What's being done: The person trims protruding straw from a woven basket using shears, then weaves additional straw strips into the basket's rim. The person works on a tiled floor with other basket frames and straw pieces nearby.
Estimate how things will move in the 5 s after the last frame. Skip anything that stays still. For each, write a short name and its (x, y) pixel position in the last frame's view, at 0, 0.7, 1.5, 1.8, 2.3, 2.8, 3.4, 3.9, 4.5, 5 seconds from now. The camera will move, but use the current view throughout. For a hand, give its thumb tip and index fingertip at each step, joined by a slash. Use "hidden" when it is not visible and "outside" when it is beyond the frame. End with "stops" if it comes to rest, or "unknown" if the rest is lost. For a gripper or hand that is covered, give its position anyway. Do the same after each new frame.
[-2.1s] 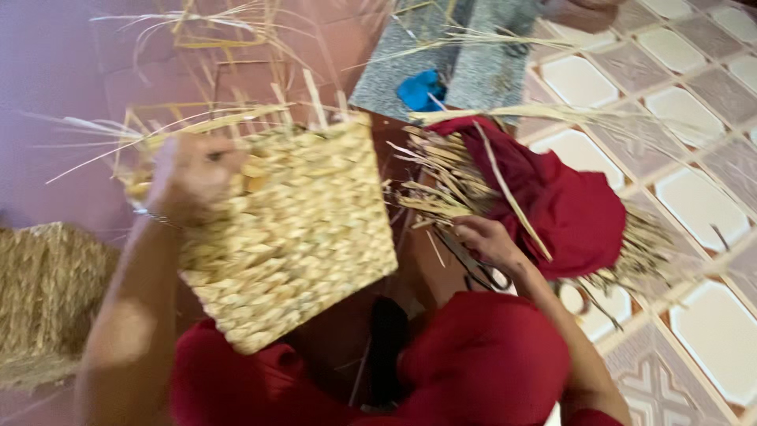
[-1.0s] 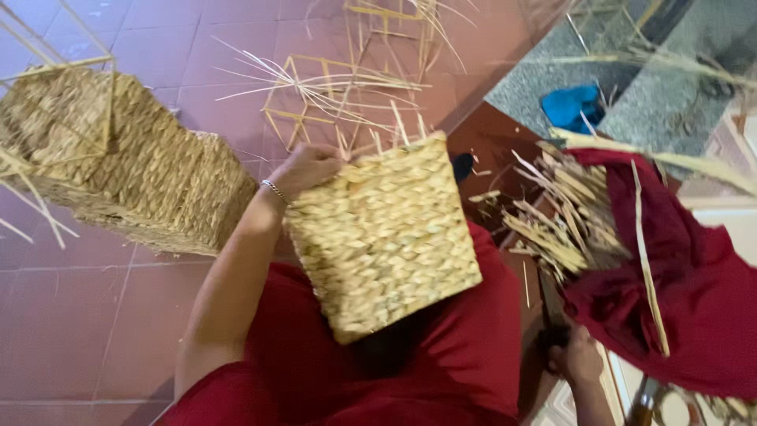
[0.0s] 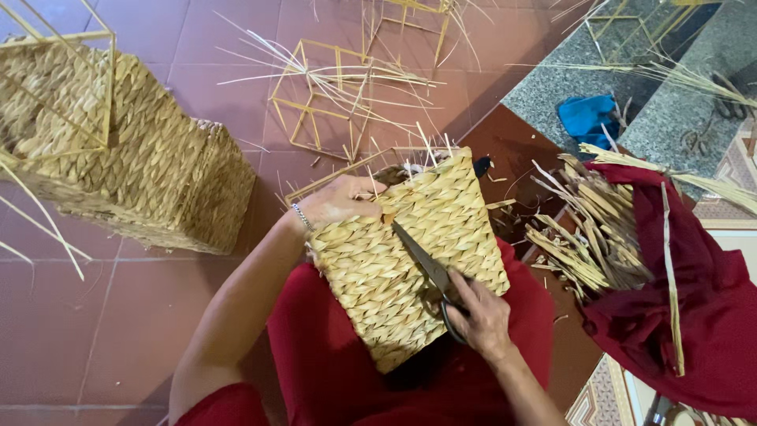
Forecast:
partly woven straw basket: (405, 254) (405, 256) (402, 255) (403, 256) (403, 256) (405, 257) (399, 258) (384, 252) (396, 245) (416, 264)
large black-handled shears: (438, 278) (449, 277) (447, 272) (444, 267) (441, 270) (437, 278) (501, 280) (494, 225) (485, 305) (511, 346)
left hand: (381, 210)/(390, 194) (379, 209)/(385, 205) (380, 210)/(385, 208) (382, 212)/(385, 210) (380, 218)/(381, 213) (378, 218)/(380, 215) (335, 186)/(330, 164) (328, 297)/(286, 268) (355, 215)/(342, 190) (384, 226)/(390, 208)
right hand: (442, 304)/(455, 269) (470, 313)/(467, 273) (472, 308)/(461, 262) (467, 303)/(456, 254) (454, 304)/(449, 256) (444, 309)/(445, 263) (486, 283)/(495, 251) (482, 224)/(490, 210) (476, 299)/(472, 285) (507, 349)/(498, 335)

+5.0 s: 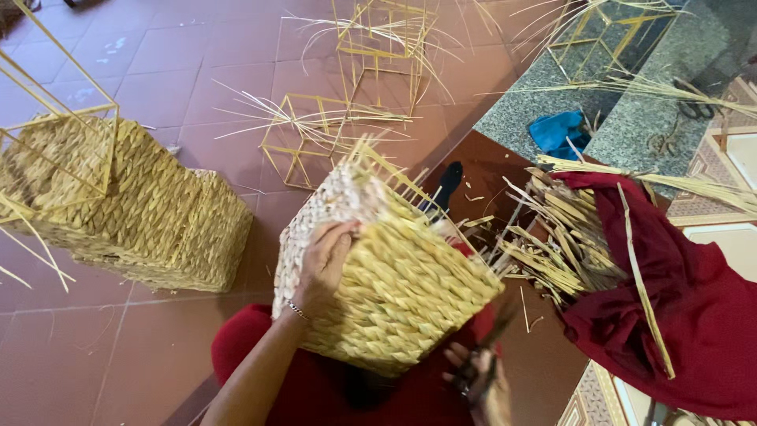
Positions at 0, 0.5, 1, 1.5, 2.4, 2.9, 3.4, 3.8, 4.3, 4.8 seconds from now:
partly woven straw basket: (381, 270) (379, 265) (376, 261) (376, 262) (371, 262) (373, 259) (369, 257) (367, 258) (369, 259) (374, 257)
large black-handled shears: (485, 349) (493, 344) (462, 323) (470, 319) (463, 301) (439, 284) (516, 241) (476, 225) (474, 223) (467, 224)
left hand: (350, 238)/(356, 222) (386, 240)/(384, 232) (383, 236)/(387, 231) (382, 235)/(386, 233) (383, 238)/(385, 231) (389, 237)/(386, 234) (386, 240)/(384, 229) (396, 249)/(391, 229) stops
right hand: (486, 356)/(480, 345) (525, 377)/(490, 339) (498, 322)/(453, 326) (508, 306)/(452, 325) (492, 275)/(449, 313) (448, 259)/(427, 300) (502, 258)/(502, 225) (456, 235)/(471, 227) (456, 242)/(473, 227) (452, 247)/(465, 215)

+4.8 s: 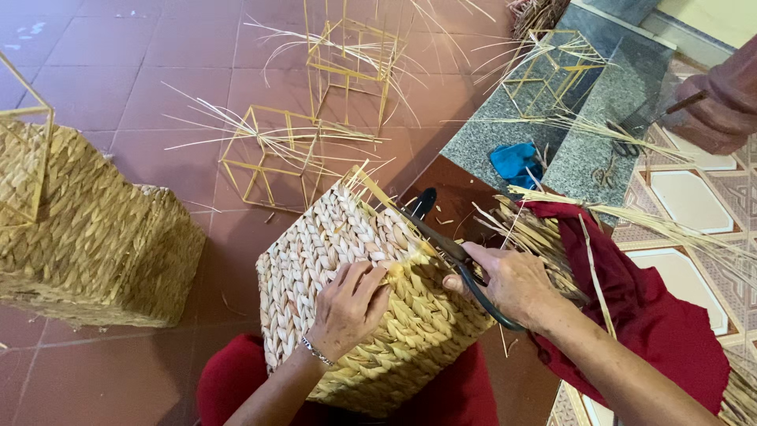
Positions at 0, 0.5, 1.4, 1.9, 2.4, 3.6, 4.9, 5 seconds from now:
partly woven straw basket: (364, 293) (374, 286) (356, 275) (353, 275) (345, 275) (341, 280) (348, 281) (350, 279)
large black-handled shears: (459, 258) (542, 269) (495, 342) (492, 339) (487, 337) (477, 293) (440, 262) (441, 263)
left hand: (384, 287)/(382, 268) (377, 284)/(369, 260) (323, 203)/(312, 190) (326, 203)/(316, 190) (323, 200)/(314, 188) (328, 207)/(317, 195) (340, 225)/(328, 206) (341, 225)/(329, 206)
right hand: (446, 283)/(454, 247) (526, 285)/(533, 262) (485, 352)/(487, 321) (482, 348)/(480, 321) (476, 352)/(485, 315) (466, 307)/(470, 277) (437, 276)/(432, 252) (438, 272)/(428, 253)

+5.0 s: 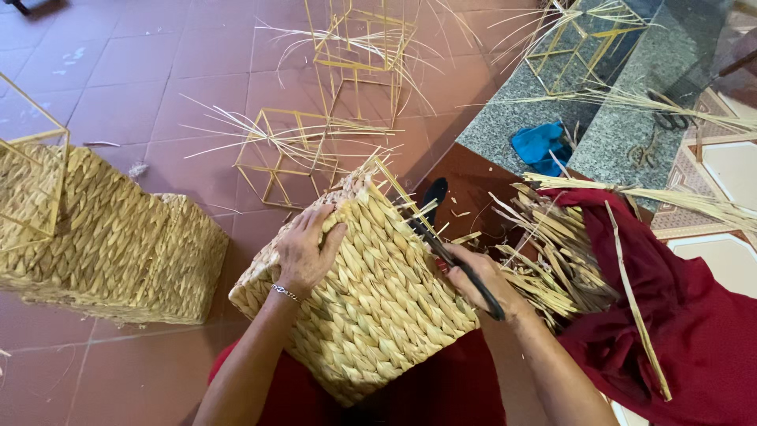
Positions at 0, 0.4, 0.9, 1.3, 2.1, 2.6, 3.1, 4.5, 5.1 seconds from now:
partly woven straw basket: (355, 282) (353, 282) (350, 275) (329, 270) (310, 269) (350, 290) (348, 275) (356, 283) (336, 273)
large black-handled shears: (452, 260) (450, 256) (498, 270) (497, 296) (431, 251) (478, 254) (472, 255) (466, 253) (460, 312)
long thin straw strip: hidden hidden hidden hidden (381, 159) (381, 159) (381, 159) (212, 146) (380, 180)
left hand: (343, 227)/(330, 208) (345, 228)/(332, 207) (327, 221)/(321, 205) (279, 198)/(277, 201) (223, 209)/(228, 217) (238, 223)/(246, 238) (248, 211)/(244, 201) (254, 184)/(261, 188) (411, 279)/(412, 273)
right hand: (447, 272)/(439, 249) (445, 266)/(434, 246) (484, 261)/(480, 242) (474, 294)/(478, 285) (420, 247)/(420, 241) (444, 266)/(460, 253) (446, 266)/(457, 255) (443, 266)/(453, 258) (441, 318)/(453, 291)

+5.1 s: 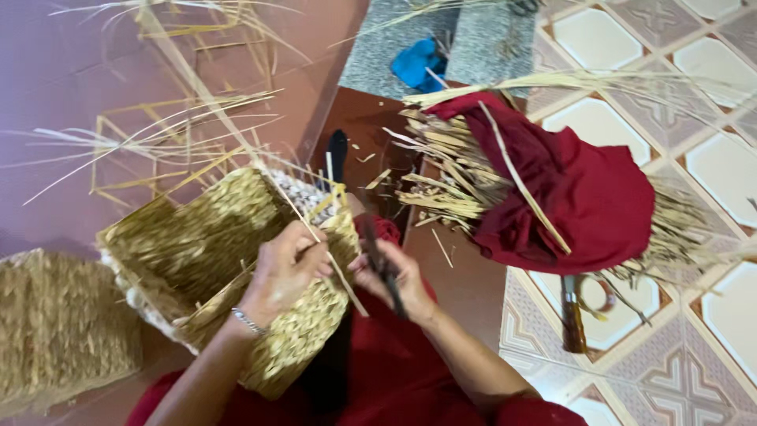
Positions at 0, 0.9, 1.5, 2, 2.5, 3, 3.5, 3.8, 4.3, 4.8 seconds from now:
partly woven straw basket: (237, 272) (246, 265) (237, 283) (226, 292) (228, 290) (231, 294) (239, 285) (232, 289) (226, 294) (251, 285)
large black-handled shears: (378, 260) (415, 207) (366, 269) (298, 285) (284, 289) (313, 274) (267, 316) (285, 301) (413, 261) (471, 302)
long thin straw strip: (254, 160) (403, 205) hidden hidden hidden hidden hidden hidden hidden hidden
left hand: (319, 248)/(318, 241) (332, 278)/(332, 266) (225, 323)/(201, 315) (214, 326)/(185, 322) (213, 325)/(176, 326) (190, 329)/(153, 328) (234, 334)/(159, 321) (230, 334)/(152, 323) (218, 328)/(207, 310) (232, 316)/(216, 294)
right hand: (364, 272)/(366, 244) (401, 215)/(409, 200) (364, 283)/(364, 242) (328, 300)/(317, 255) (319, 301)/(301, 252) (333, 292)/(332, 256) (307, 324)/(292, 275) (316, 306)/(304, 268) (411, 265)/(418, 247) (468, 315)/(485, 295)

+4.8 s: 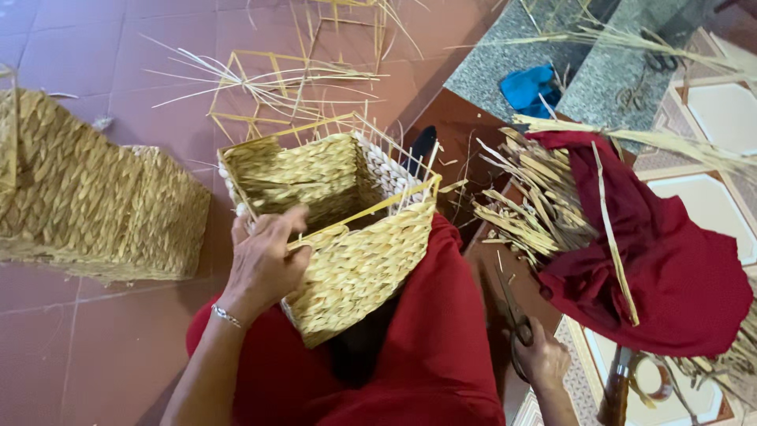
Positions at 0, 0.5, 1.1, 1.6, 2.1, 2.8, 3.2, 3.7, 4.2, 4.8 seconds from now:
partly woven straw basket: (331, 225) (330, 231) (327, 240) (330, 241) (329, 237) stops
large black-handled shears: (516, 319) (510, 337) (504, 327) (504, 327) (504, 327) (495, 336) (506, 342) (521, 346) (418, 233) (407, 226)
left hand: (311, 245)/(304, 221) (369, 213)/(354, 224) (286, 189)/(282, 199) (310, 182)/(307, 188) (319, 187)/(314, 166) (380, 217)/(387, 205) (353, 205)/(352, 201) (346, 217)/(345, 213) (349, 207)/(348, 205) (337, 199)/(336, 198)
right hand: (508, 333)/(531, 319) (509, 361)/(524, 329) (437, 283)/(450, 246) (405, 277)/(419, 244) (409, 284)/(422, 252) (501, 341)/(511, 323) (508, 367)/(520, 332) (512, 354)/(528, 331) (432, 266)/(435, 226) (425, 253)/(423, 217)

